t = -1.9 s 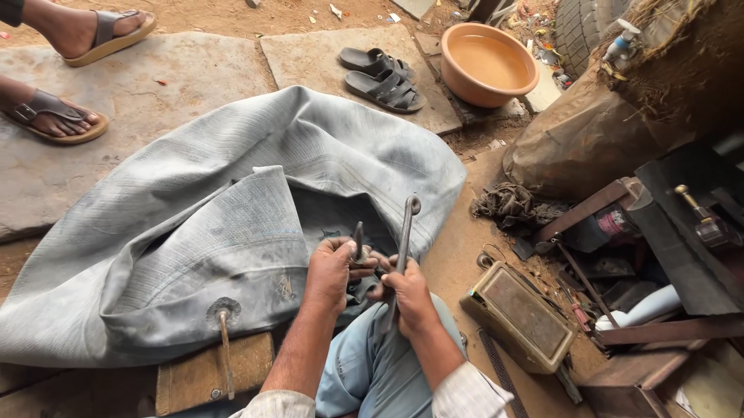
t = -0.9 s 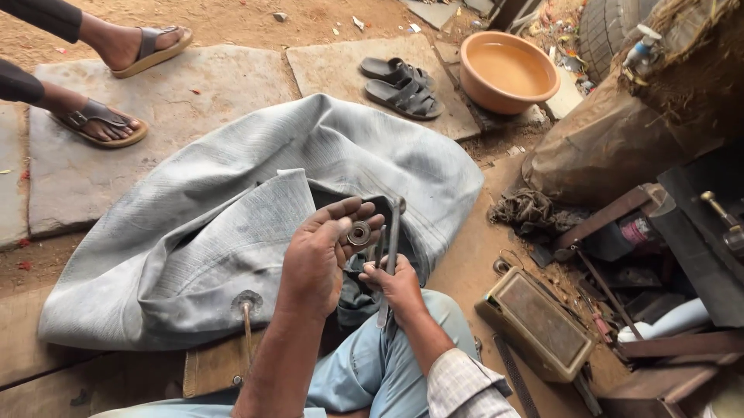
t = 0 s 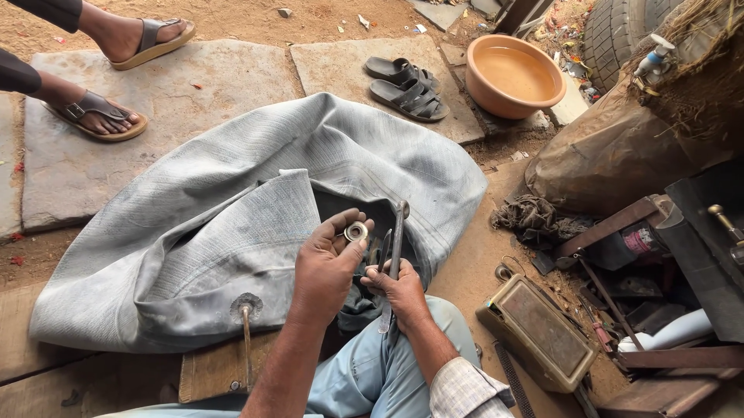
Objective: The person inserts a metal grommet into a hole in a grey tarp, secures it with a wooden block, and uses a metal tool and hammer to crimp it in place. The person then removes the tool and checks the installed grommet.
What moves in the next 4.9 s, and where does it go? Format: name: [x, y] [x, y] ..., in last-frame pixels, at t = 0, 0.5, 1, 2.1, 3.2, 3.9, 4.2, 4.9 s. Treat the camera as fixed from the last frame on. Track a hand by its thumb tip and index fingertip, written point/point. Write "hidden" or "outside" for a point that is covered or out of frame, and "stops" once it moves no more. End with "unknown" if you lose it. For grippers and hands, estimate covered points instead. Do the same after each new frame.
round metal grommet washer: [356, 232] [388, 237] [382, 236] [380, 245] stops
left hand: [361, 237]/[357, 215] [402, 253]/[368, 197] [398, 250]/[362, 195] [392, 256]/[381, 234] [389, 254]/[381, 233] [396, 250]/[379, 234] stops

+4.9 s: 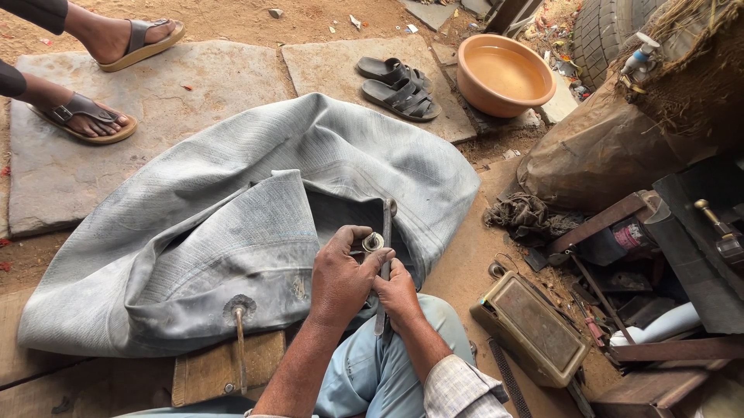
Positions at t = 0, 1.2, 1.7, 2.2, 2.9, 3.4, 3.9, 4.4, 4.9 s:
metal rod with looped end: [385, 264] [386, 263] [385, 264] [384, 265] [385, 264] [387, 262] [390, 258] [388, 259] [395, 245]
left hand: [391, 252]/[371, 237] [385, 249]/[374, 225] [390, 251]/[368, 233] [396, 252]/[366, 243] [395, 250]/[365, 243] [358, 244]/[370, 228] [358, 234]/[362, 244] [363, 237]/[366, 247] [367, 238]/[371, 249]
right hand: [365, 271]/[370, 262] [365, 271]/[373, 264] [364, 271]/[371, 263] [363, 272]/[371, 260] [364, 273]/[371, 263] [366, 270]/[373, 263] [375, 276]/[381, 270] [396, 301]/[401, 254] [402, 300]/[407, 254]

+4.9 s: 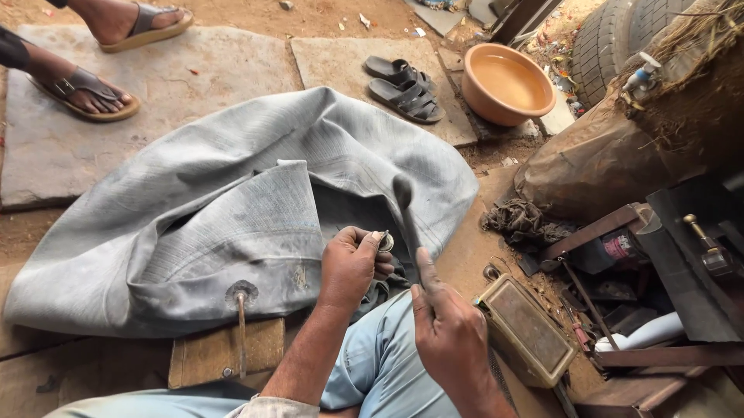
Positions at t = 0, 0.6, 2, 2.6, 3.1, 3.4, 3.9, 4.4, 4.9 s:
metal rod with looped end: [413, 238] [408, 242] [402, 269] [462, 265] stops
large metal scissors: hidden hidden [374, 254] [367, 250] [367, 264] [427, 238] [442, 244] stops
round metal grommet washer: [384, 242] [391, 243] [375, 257] [376, 250] [333, 224] [212, 280] [277, 333] [292, 350] [285, 351]
left hand: [377, 232]/[380, 243] [383, 234]/[387, 244] [369, 245]/[373, 254] [370, 243]/[378, 247] [313, 226]/[329, 219] [198, 279]/[208, 273] [267, 326]/[273, 325] [260, 329]/[267, 322] [257, 325]/[266, 311]
right hand: [411, 293]/[419, 249] [415, 305]/[422, 260] [406, 314]/[412, 273] [457, 276]/[464, 267] [376, 271]/[366, 255] [401, 239]/[406, 221] [287, 337]/[286, 337] [299, 345]/[299, 346] [295, 350]/[296, 347]

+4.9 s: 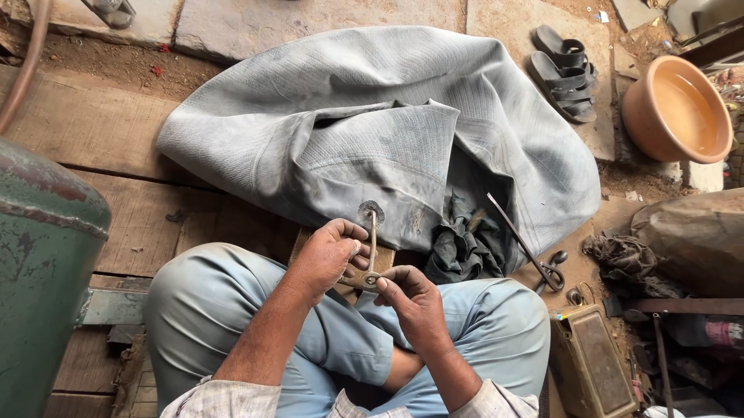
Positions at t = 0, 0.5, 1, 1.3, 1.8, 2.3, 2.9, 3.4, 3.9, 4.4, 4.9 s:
round metal grommet washer: [370, 280] [369, 222] [368, 209] [366, 210] [366, 217] [365, 221] [371, 226] [368, 225] [367, 223] [369, 222] [373, 218]
left hand: [356, 246]/[365, 236] [355, 221]/[354, 213] [361, 214]/[351, 205] [357, 216]/[347, 207] [358, 224]/[341, 215] [360, 225]/[344, 223] [362, 232]/[339, 218] [363, 230]/[340, 220] [363, 228]/[343, 214] [364, 225]/[342, 213] [362, 218]/[352, 211]
right hand: [381, 283]/[379, 281] [380, 233]/[385, 230] [372, 207]/[380, 204] [374, 216]/[372, 202] [373, 220]/[380, 204] [375, 229]/[387, 217] [383, 232]/[397, 228] [378, 233]/[389, 220] [377, 231]/[388, 224] [377, 232]/[392, 222] [382, 225]/[379, 215]

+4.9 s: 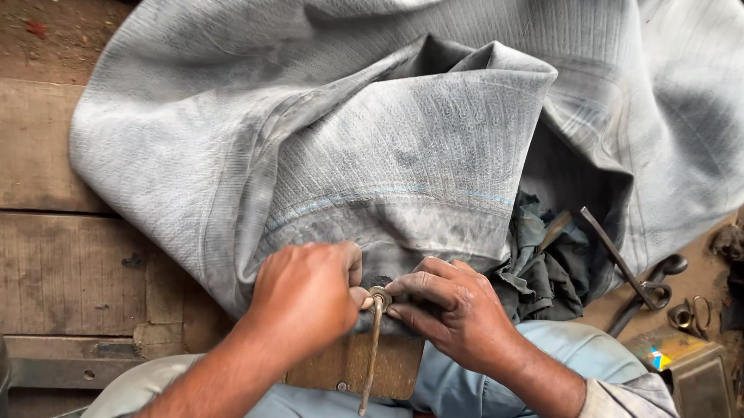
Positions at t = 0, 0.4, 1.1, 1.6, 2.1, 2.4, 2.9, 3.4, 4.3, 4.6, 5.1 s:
round metal grommet washer: [379, 297] [379, 292] [376, 292] [376, 297] [375, 292] [376, 295] [371, 297] [374, 295] [370, 280] stops
left hand: [361, 297]/[345, 284] [373, 301]/[376, 282] [370, 304]/[369, 282] [370, 300]/[347, 288] [367, 296]/[337, 280] [366, 299]/[333, 281] [364, 309]/[326, 288] [367, 304]/[335, 280] [357, 280]/[341, 274] [354, 285]/[338, 275] [348, 283]/[339, 269]
right hand: [392, 313]/[388, 291] [393, 304]/[394, 287] [391, 305]/[384, 283] [388, 301]/[412, 279] [385, 303]/[421, 289] [386, 304]/[419, 289] [380, 302]/[413, 296] [385, 307]/[416, 295] [378, 283]/[412, 281] [382, 287]/[412, 272] [382, 289]/[416, 275]

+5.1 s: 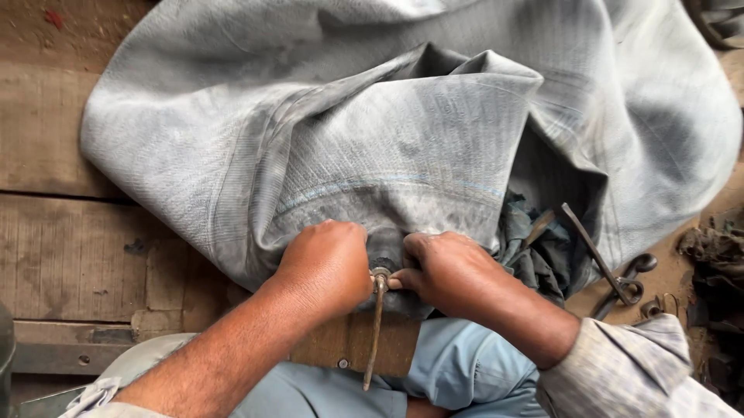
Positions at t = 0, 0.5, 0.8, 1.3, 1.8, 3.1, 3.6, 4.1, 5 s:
left hand: [358, 276]/[349, 262] [364, 269]/[346, 251] [359, 287]/[340, 265] [356, 279]/[330, 261] [360, 286]/[340, 276] [364, 284]/[351, 265] [370, 281]/[354, 263] [372, 287]/[369, 276] [370, 285]/[365, 265]
right hand: [390, 283]/[423, 270] [395, 277]/[412, 261] [384, 290]/[407, 270] [385, 282]/[402, 264] [382, 292]/[418, 285] [398, 292]/[397, 267] [399, 297]/[399, 263] [400, 303]/[399, 264] [396, 298]/[394, 258]

